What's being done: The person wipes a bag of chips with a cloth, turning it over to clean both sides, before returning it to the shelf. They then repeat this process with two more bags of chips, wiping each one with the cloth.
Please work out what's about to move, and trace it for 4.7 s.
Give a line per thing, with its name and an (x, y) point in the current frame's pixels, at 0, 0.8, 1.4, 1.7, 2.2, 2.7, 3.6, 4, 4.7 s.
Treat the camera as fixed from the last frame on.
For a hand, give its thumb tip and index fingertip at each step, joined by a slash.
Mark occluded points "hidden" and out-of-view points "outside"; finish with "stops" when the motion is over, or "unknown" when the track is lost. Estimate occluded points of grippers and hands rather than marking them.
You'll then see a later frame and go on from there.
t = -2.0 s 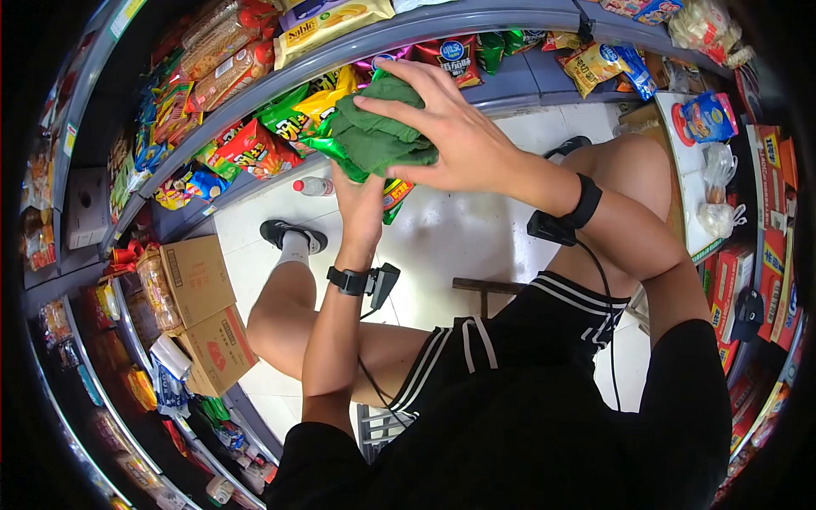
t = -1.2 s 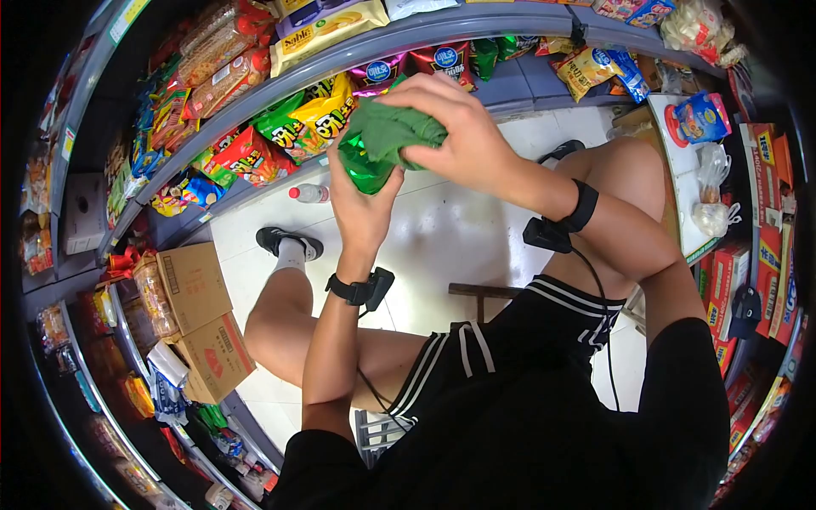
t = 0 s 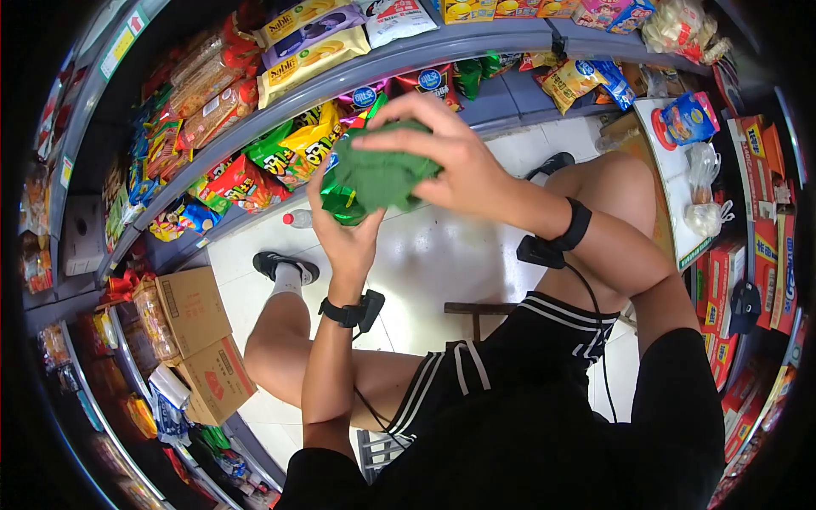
green and red chip bag: (344, 182) (346, 169) (320, 172) (327, 174) (342, 177) (334, 175) (333, 167) (331, 176) (318, 175)
green cloth: (385, 166) (414, 142) (414, 157) (402, 129) (387, 139) (384, 148) (368, 202) (385, 147) (380, 165)
left hand: (387, 196)/(332, 157) (372, 190)/(339, 173) (311, 179)/(309, 165) (307, 179)/(319, 162) (312, 166)/(344, 155) (302, 168)/(333, 150) (303, 172)/(337, 156) (302, 169)/(333, 152) (290, 169)/(319, 148)
right hand: (407, 176)/(362, 150) (397, 139)/(392, 118) (423, 161)/(405, 138) (413, 135)/(398, 106) (401, 149)/(373, 120) (412, 158)/(364, 131) (390, 223)/(345, 224) (407, 159)/(367, 141) (410, 173)/(358, 165)

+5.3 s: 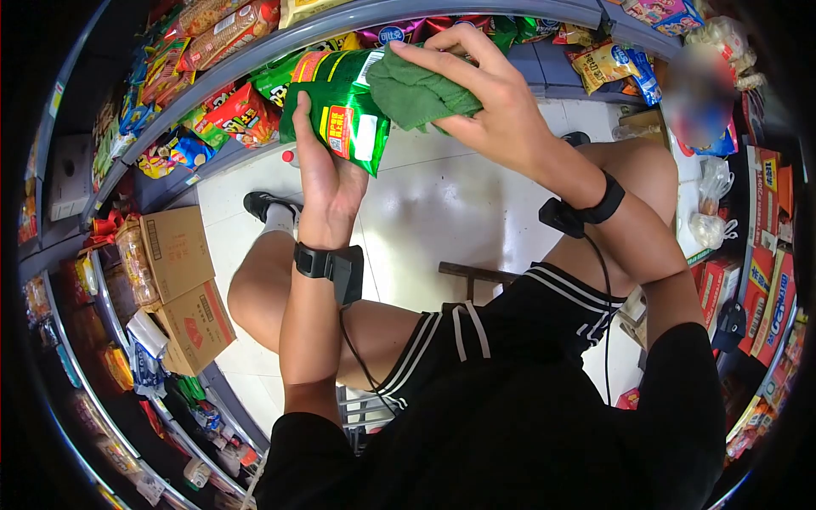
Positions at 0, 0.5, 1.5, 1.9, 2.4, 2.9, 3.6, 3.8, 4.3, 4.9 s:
green and red chip bag: (336, 101) (334, 99) (339, 102) (343, 103) (336, 102) (336, 95) (367, 98) (371, 98) (405, 109) (409, 131)
green cloth: (421, 89) (385, 171) (401, 138) (451, 51) (426, 81) (425, 82) (487, 38) (499, 35) (505, 31) (414, 80)
right hand: (443, 113)/(397, 63) (407, 190)/(356, 166) (424, 156)/(379, 128) (461, 65)/(436, 21) (437, 104)/(404, 58) (443, 95)/(400, 53) (491, 20)/outside (510, 16)/outside (519, 7)/outside (423, 97)/(401, 55)

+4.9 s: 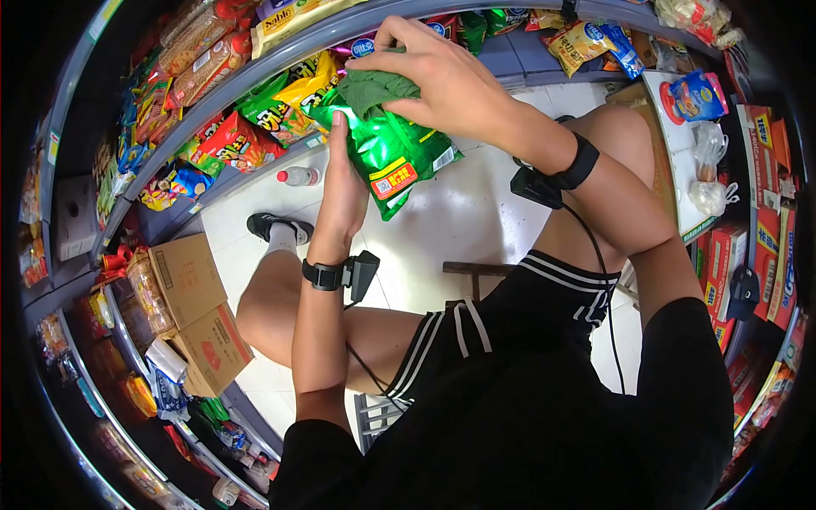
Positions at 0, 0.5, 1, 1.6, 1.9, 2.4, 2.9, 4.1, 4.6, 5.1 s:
green and red chip bag: (383, 139) (379, 144) (342, 123) (349, 124) (357, 125) (369, 123) (370, 128) (356, 145) (357, 139) (340, 115)
green cloth: (376, 91) (371, 105) (400, 149) (425, 92) (453, 52) (426, 75) (428, 20) (356, 104) (366, 87) (426, 38)
left hand: (332, 113)/(370, 102) (330, 114)/(369, 105) (292, 116)/(333, 101) (281, 119)/(323, 102) (277, 124)/(321, 102) (284, 120)/(331, 101) (297, 119)/(338, 103) (333, 128)/(343, 113) (335, 128)/(342, 112) (292, 120)/(318, 103)
right hand: (388, 105)/(360, 70) (401, 122)/(349, 96) (432, 162)/(379, 149) (445, 108)/(400, 82) (460, 55)/(433, 16) (425, 76)/(399, 41) (445, 41)/outside (410, 159)/(326, 86) (394, 124)/(347, 74) (413, 25)/(410, 17)

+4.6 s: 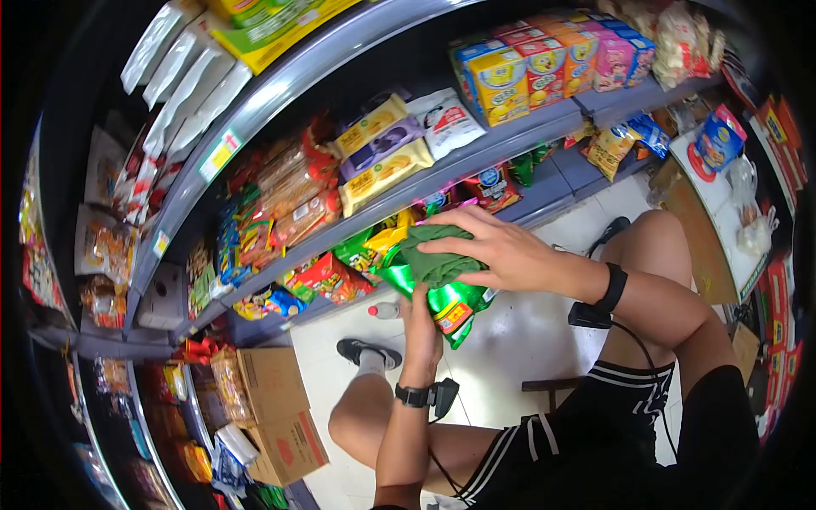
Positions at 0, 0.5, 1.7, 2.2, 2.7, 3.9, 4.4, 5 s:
green and red chip bag: (437, 288) (422, 272) (429, 259) (428, 268) (416, 265) (413, 265) (419, 253) (412, 256)
green cloth: (440, 255) (478, 208) (469, 245) (466, 250) (462, 257) (471, 251) (467, 243) (455, 257)
left hand: (420, 281)/(424, 265) (386, 278)/(404, 260) (448, 275)/(402, 254) (447, 275)/(405, 256) (428, 272)/(404, 258) (390, 281)/(408, 253) (398, 271)/(394, 248) (396, 275)/(413, 253)
right hand: (464, 280)/(425, 248) (467, 203)/(464, 189) (454, 252)/(450, 225) (458, 260)/(451, 227) (474, 277)/(453, 256) (461, 269)/(447, 234) (462, 259)/(451, 223) (464, 280)/(438, 253)

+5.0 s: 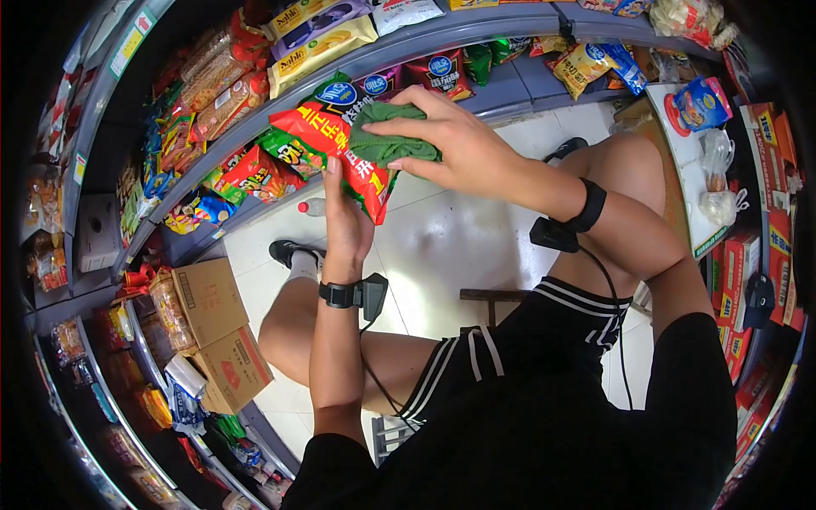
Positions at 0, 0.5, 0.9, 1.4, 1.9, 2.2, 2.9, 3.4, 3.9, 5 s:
green and red chip bag: (342, 136) (343, 138) (346, 141) (351, 142) (360, 146) (356, 151) (345, 150) (345, 125) (359, 148) (352, 145)
green cloth: (391, 135) (383, 144) (392, 128) (388, 126) (394, 115) (383, 123) (374, 135) (360, 177) (385, 112) (370, 142)
left hand: (321, 158)/(344, 135) (311, 160)/(350, 134) (328, 152)/(359, 133) (320, 153)/(358, 132) (316, 153)/(359, 131) (313, 154)/(358, 130) (313, 154)/(355, 129) (324, 166)/(356, 146) (321, 152)/(363, 131) (327, 153)/(361, 133)
right hand: (401, 164)/(372, 129) (414, 170)/(372, 150) (406, 156)/(377, 125) (406, 153)/(374, 122) (404, 140)/(377, 112) (404, 148)/(371, 122) (409, 156)/(369, 146) (395, 194)/(358, 191) (415, 137)/(375, 122) (403, 164)/(364, 154)

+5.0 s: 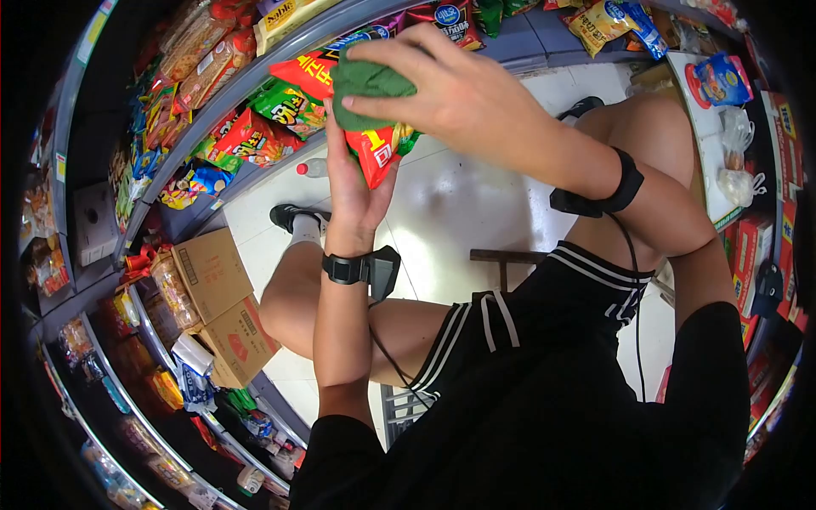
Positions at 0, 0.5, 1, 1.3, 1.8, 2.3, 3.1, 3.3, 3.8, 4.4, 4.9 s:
green and red chip bag: (351, 97) (342, 94) (344, 84) (345, 83) (348, 87) (350, 93) (336, 94) (337, 96) (352, 103) (350, 105) (332, 90)
green cloth: (371, 91) (378, 88) (376, 113) (377, 119) (378, 112) (381, 89) (394, 42) (394, 41) (388, 44) (380, 67) (362, 129)
left hand: (321, 107)/(360, 83) (316, 103)/(358, 85) (319, 105)/(364, 85) (324, 105)/(368, 89) (324, 104)/(362, 85) (328, 100)/(358, 81) (289, 110)/(333, 83) (286, 112)/(331, 82) (295, 112)/(349, 80) (300, 109)/(355, 81) (301, 116)/(350, 91)
right hand: (412, 115)/(364, 104) (420, 114)/(369, 117) (418, 136)/(375, 132) (425, 138)/(380, 142) (420, 135)/(381, 132) (424, 116)/(381, 109) (435, 75)/(379, 68) (438, 76)/(375, 64) (429, 76)/(366, 64) (423, 97)/(371, 88) (409, 148)/(364, 146)

